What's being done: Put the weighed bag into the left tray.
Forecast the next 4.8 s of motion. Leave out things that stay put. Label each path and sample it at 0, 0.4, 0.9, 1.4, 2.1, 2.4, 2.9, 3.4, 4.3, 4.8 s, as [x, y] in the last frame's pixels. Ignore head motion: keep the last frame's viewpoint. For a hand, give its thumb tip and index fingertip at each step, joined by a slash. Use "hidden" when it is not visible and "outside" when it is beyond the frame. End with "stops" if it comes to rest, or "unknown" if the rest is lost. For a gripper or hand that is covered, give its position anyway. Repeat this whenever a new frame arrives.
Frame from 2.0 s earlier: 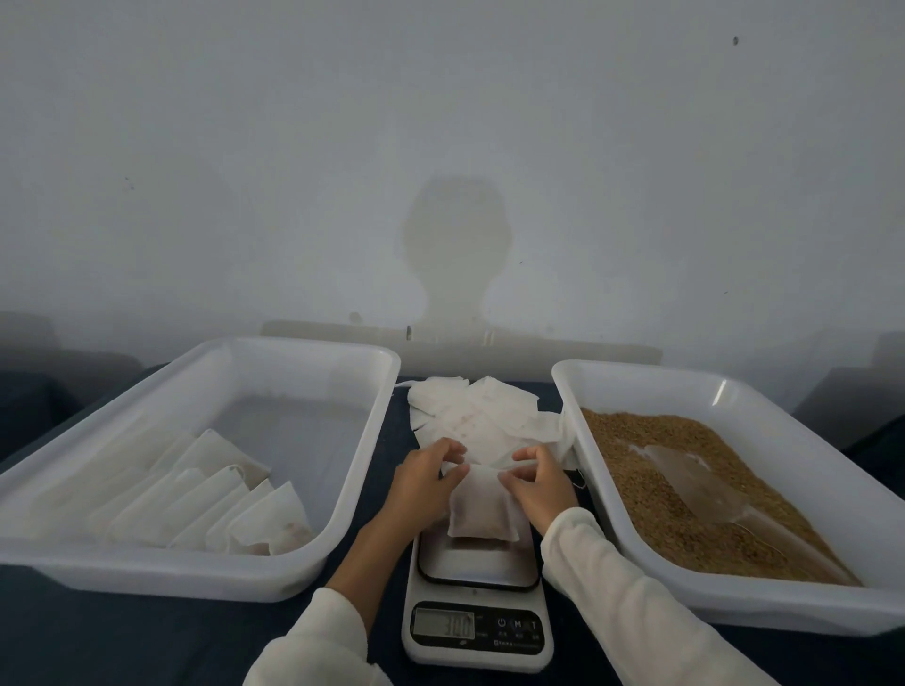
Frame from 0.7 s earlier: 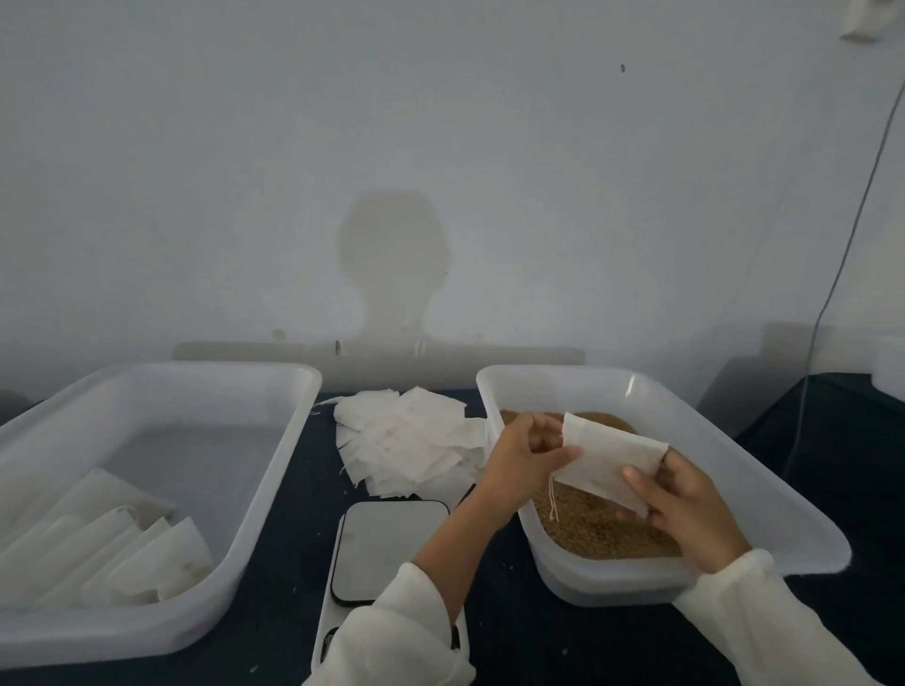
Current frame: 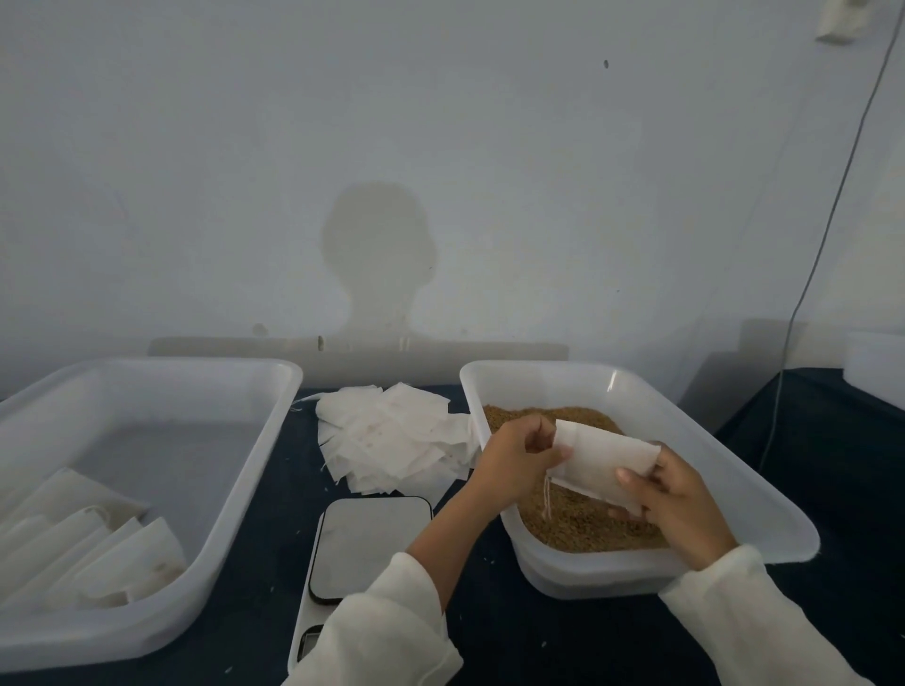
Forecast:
white filter bag: [602, 464] [589, 482] [564, 451] [393, 493] [377, 523] [377, 523] [377, 523] [382, 521] [159, 457] [134, 493]
left hand: [569, 446]/[551, 454] [602, 445]/[598, 447] [549, 428]/[536, 418] [372, 460]/[357, 484] [337, 470]/[329, 447] [337, 478]/[334, 458] [347, 482]/[343, 469] [394, 493]/[376, 468] [137, 443]/[128, 434] [109, 499]/[86, 471]
right hand: [614, 471]/[613, 450] [574, 485]/[576, 451] [552, 423]/[576, 435] [387, 457]/[408, 464] [431, 451]/[431, 433] [442, 452]/[436, 437] [431, 475]/[422, 458] [394, 481]/[398, 466] [201, 460]/[179, 442] [199, 465]/[177, 459]

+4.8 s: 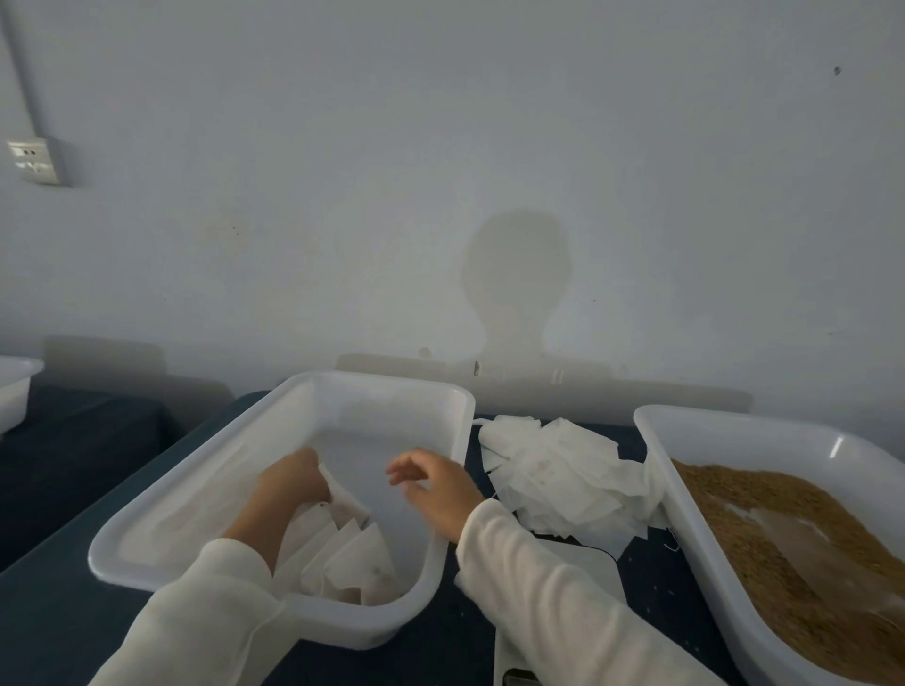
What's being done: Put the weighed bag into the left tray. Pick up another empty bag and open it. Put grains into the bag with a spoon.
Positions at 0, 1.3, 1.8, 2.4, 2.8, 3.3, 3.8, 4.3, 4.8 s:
white filter bag: [339, 492] [319, 494] stops
white filter bag: hidden [576, 420] [710, 454] [813, 574] [809, 562] [798, 565] [787, 539] [771, 525] [795, 539]
clear plastic scoop: [829, 569] [829, 569] [829, 569] hidden hidden hidden [846, 566] [864, 574] [875, 622]
left hand: [326, 495]/[310, 467] [407, 444]/[404, 439] [588, 448]/[590, 437] [800, 530]/[784, 532] [799, 532]/[802, 551] [783, 545]/[794, 548] [786, 550]/[783, 543] [757, 549]/[772, 509] [761, 559]/[779, 514]
right hand: [408, 481]/[390, 473] [603, 416]/[600, 422] [733, 439]/[741, 456] [813, 538]/[809, 545] [798, 535]/[810, 553] [819, 565]/[816, 554] [859, 576]/[877, 552] outside [901, 620]/[882, 605]

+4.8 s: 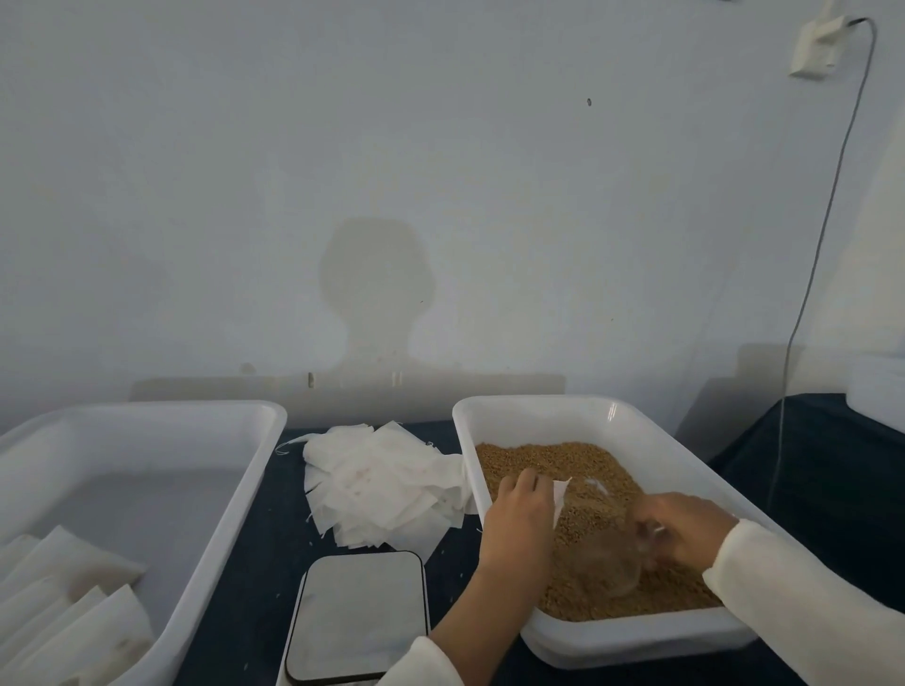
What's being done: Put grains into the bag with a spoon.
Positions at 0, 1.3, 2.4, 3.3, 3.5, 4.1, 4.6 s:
white filter bag: [559, 501] [586, 506] [571, 528] [571, 511] [550, 503] [396, 525] [371, 576]
clear plastic scoop: [611, 559] [649, 495] [643, 489] [622, 528] [608, 521] stops
left hand: [535, 525]/[548, 481] [581, 480]/[574, 489] [566, 481]/[564, 495] [542, 460]/[547, 477] [527, 449]/[526, 467] [364, 472]/[393, 500] [365, 562]/[362, 552]
right hand: [636, 549]/[625, 541] [693, 485]/[691, 481] [689, 481]/[685, 473] [634, 532]/[635, 502] [565, 539]/[551, 482] [417, 505]/[423, 510] [399, 557]/[402, 555]

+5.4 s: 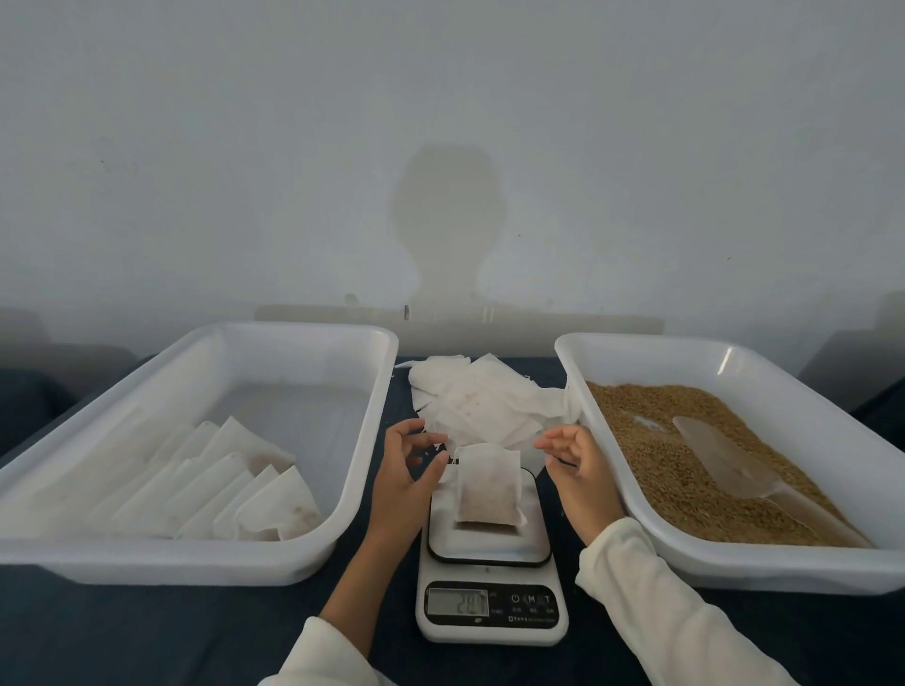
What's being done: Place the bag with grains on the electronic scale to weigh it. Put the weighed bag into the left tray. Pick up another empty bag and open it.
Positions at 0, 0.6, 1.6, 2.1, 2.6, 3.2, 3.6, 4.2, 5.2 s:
white filter bag: [489, 487] [487, 485] [289, 386] [274, 445] [283, 451] stops
white filter bag: hidden hidden hidden hidden [498, 381] [496, 378] [556, 330] [689, 393] [720, 439]
white filter bag: hidden hidden hidden hidden hidden hidden [552, 375] [560, 493] hidden
left hand: [444, 455]/[426, 424] [483, 471]/[459, 437] [280, 377]/[270, 384] [261, 426]/[254, 416] [290, 387]/[290, 381] [296, 379]/[295, 378] [415, 346]/[415, 339] [548, 436]/[528, 422] [661, 379]/[651, 371]
right hand: [549, 461]/[544, 439] [507, 462]/[520, 448] [409, 395]/[400, 382] [435, 408]/[425, 402] [504, 388]/[515, 382] [515, 377]/[512, 370] [583, 320]/[578, 328] [713, 395]/[710, 392] [740, 433]/[730, 434]

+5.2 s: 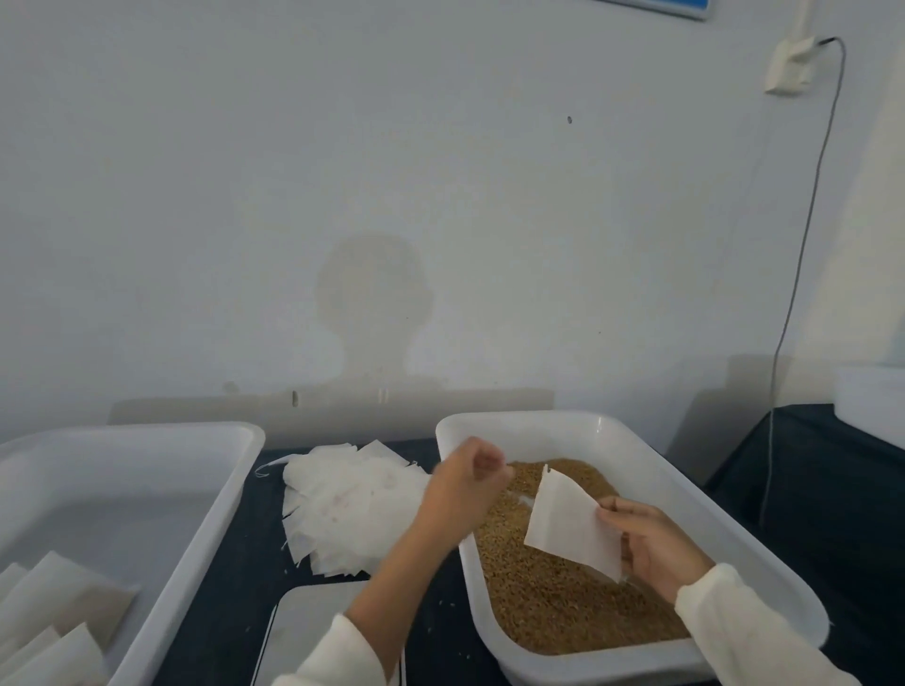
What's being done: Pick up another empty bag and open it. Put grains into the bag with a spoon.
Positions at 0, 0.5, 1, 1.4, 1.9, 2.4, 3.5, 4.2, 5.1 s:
white filter bag: [575, 523] [575, 543] [579, 543] [571, 547] [564, 553] [550, 508] [534, 499] [533, 534] [536, 551]
clear plastic scoop: [589, 551] [589, 551] [589, 551] [589, 551] [589, 551] [603, 546] [607, 579] [626, 532] [604, 503]
left hand: [512, 467]/[505, 459] [575, 527]/[580, 532] [575, 511]/[580, 536] [560, 505]/[576, 539] [555, 536]/[551, 525] [578, 517]/[561, 529] [541, 480]/[539, 484] [522, 519]/[527, 514] [539, 523]/[541, 521]
right hand: [592, 515]/[583, 518] [561, 509]/[571, 525] [575, 512]/[580, 512] [571, 514]/[571, 511] [575, 521]/[576, 506] [611, 547]/[628, 537] [641, 556]/[629, 557] [677, 554]/[681, 549] [647, 495]/[648, 482]

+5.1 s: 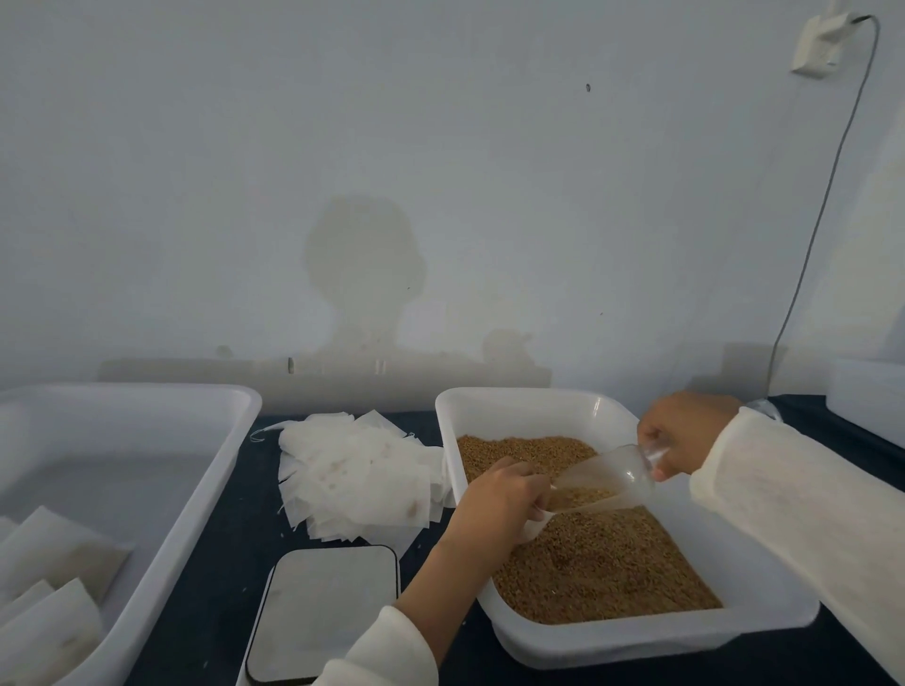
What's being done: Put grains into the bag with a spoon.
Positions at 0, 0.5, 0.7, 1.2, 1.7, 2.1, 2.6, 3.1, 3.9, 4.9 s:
white filter bag: [534, 523] [526, 511] [516, 499] [510, 493] [505, 483] [524, 513] [521, 514] [523, 513] [506, 481] [340, 545]
clear plastic scoop: [605, 480] [613, 466] [605, 505] [578, 527] [584, 531] [597, 466] [593, 460] [587, 453] [578, 528] [560, 539]
left hand: [539, 496]/[541, 495] [524, 486]/[527, 478] [506, 471]/[514, 462] [503, 471]/[507, 464] [496, 468]/[505, 445] [523, 479]/[533, 481] [526, 480]/[533, 476] [527, 480]/[532, 474] [490, 445]/[496, 448] [323, 530]/[310, 547]
right hand: [649, 474]/[651, 461] [660, 446]/[650, 436] [651, 503]/[656, 502] [623, 532]/[618, 537] [627, 542]/[625, 536] [658, 463]/[652, 458] [632, 451]/[624, 435] [627, 444]/[615, 422] [610, 543]/[605, 512] [363, 503]/[362, 521]

